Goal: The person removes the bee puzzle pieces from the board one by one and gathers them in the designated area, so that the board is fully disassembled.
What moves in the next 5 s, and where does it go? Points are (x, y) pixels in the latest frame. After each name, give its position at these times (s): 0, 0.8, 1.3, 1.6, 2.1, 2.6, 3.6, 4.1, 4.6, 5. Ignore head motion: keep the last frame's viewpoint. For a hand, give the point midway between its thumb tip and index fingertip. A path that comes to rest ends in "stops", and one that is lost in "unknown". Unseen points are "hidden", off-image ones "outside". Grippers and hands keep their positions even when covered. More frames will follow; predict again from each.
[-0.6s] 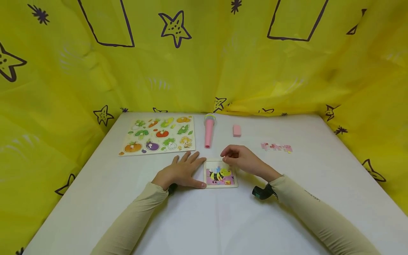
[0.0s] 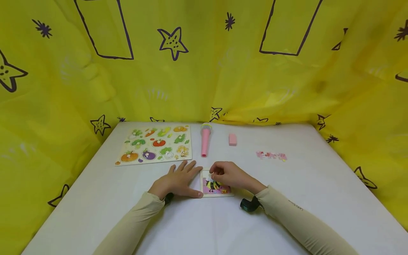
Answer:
pink puzzle piece with bee tail and white wing: (208, 183) (209, 184) (208, 182) (208, 182) (208, 182) (209, 180) (233, 168) (256, 161) (265, 160) (265, 162)
right hand: (214, 177) (213, 185) (214, 182) (214, 181) (213, 180) (213, 178) (237, 166) (260, 160) (270, 159) (270, 161)

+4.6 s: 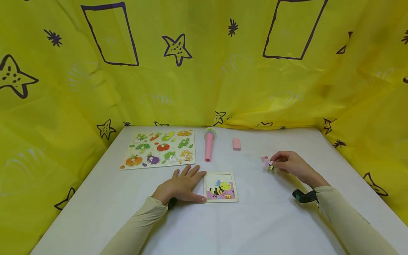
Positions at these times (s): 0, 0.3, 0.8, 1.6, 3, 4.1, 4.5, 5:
right hand: (274, 164) (275, 165) (275, 167) (274, 167) (270, 164) (220, 183) (221, 188) (222, 184)

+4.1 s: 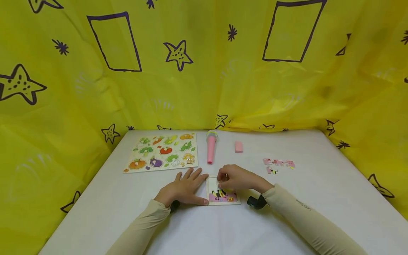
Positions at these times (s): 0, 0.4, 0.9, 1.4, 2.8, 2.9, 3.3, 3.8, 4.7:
puzzle piece with bee stripes and blue wing: (221, 191) (221, 189) (221, 188) (221, 188) (220, 190) (221, 191) (220, 191) (222, 188) (246, 171)
right hand: (222, 185) (223, 190) (223, 186) (224, 183) (222, 185) (221, 185) (220, 186) (222, 183) (246, 167)

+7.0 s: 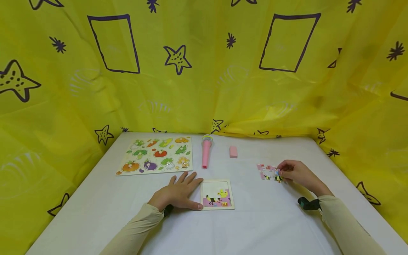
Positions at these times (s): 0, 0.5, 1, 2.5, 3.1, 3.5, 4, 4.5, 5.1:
right hand: (281, 173) (281, 174) (280, 174) (265, 172) (241, 179) (228, 188) (224, 195) stops

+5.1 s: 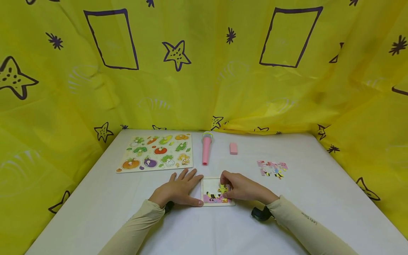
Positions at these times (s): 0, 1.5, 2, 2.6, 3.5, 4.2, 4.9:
puzzle piece with yellow bee head: (224, 188) (236, 181) (262, 175) (289, 173) stops
right hand: (225, 191) (241, 179) (266, 173) (293, 170) (294, 171) (293, 168) (274, 161)

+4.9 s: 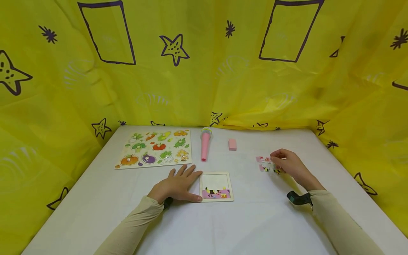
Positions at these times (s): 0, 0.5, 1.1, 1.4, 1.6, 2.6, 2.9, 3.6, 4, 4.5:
mostly plain pink corner puzzle piece: (207, 195) (207, 195) (207, 195) (207, 195) (206, 194) (206, 193) (207, 193) (214, 187) (229, 181) (250, 174)
right hand: (273, 158) (244, 164) (215, 184) (212, 190) (211, 191) (210, 190) (210, 188) (218, 181) (232, 176) (252, 169)

